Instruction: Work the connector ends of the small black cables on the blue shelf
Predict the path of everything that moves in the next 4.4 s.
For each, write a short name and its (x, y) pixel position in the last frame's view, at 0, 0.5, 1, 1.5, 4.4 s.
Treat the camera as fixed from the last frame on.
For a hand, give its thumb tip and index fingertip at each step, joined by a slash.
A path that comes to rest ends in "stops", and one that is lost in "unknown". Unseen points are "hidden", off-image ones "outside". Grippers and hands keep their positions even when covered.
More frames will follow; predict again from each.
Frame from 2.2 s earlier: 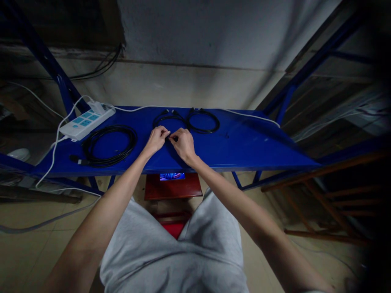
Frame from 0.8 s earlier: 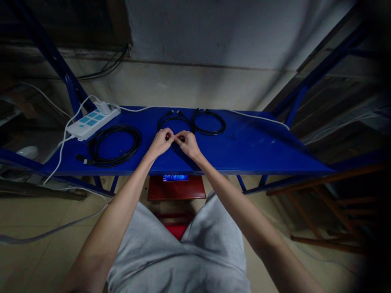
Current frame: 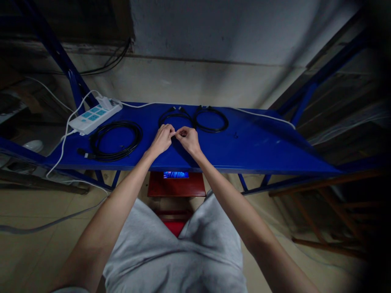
right hand: (176, 134)/(176, 135) (176, 134)/(176, 134) (175, 134)/(173, 134) (173, 135)/(173, 136) (183, 260)/(177, 260)

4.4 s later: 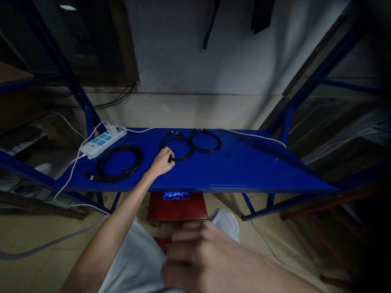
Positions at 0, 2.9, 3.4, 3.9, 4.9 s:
small coiled black cable: (177, 147) (120, 158) stops
small coiled black cable: (205, 141) (198, 146) (198, 146) (180, 146) (179, 145)
right hand: (175, 280)/(169, 281) (198, 160)/(188, 154) (206, 158)/(199, 146) (234, 148)/(231, 148) (227, 152)/(228, 153)

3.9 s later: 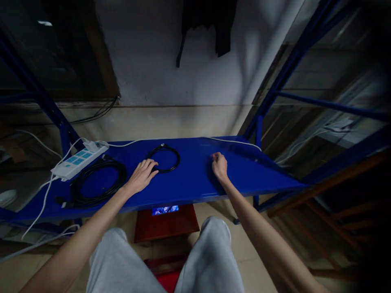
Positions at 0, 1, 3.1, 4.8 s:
left hand: (158, 171)/(159, 166) (171, 169)/(169, 167) (167, 165)/(167, 163) (168, 168)/(168, 167)
right hand: (215, 155)/(212, 156) (209, 160)/(210, 160) (152, 156)/(153, 155) (152, 192)/(155, 203)

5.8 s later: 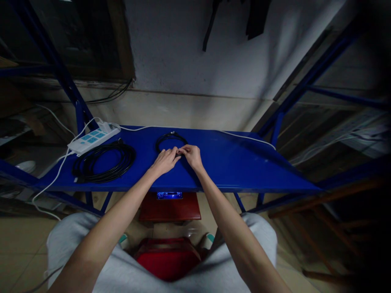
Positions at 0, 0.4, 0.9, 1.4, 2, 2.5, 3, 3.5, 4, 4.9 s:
left hand: (180, 156)/(178, 154) (180, 156)/(178, 150) (179, 155)/(183, 146) (180, 154)/(184, 142) (179, 154)/(180, 141) (179, 155)/(180, 142) (179, 154)/(178, 142) (179, 152)/(178, 145) (178, 152)/(178, 148) (178, 150)/(176, 153)
right hand: (179, 148)/(178, 150) (183, 145)/(178, 148) (183, 148)/(180, 144) (183, 147)/(180, 151) (179, 144)/(177, 149) (180, 146)/(177, 151) (185, 141)/(180, 144) (180, 145)/(178, 147) stops

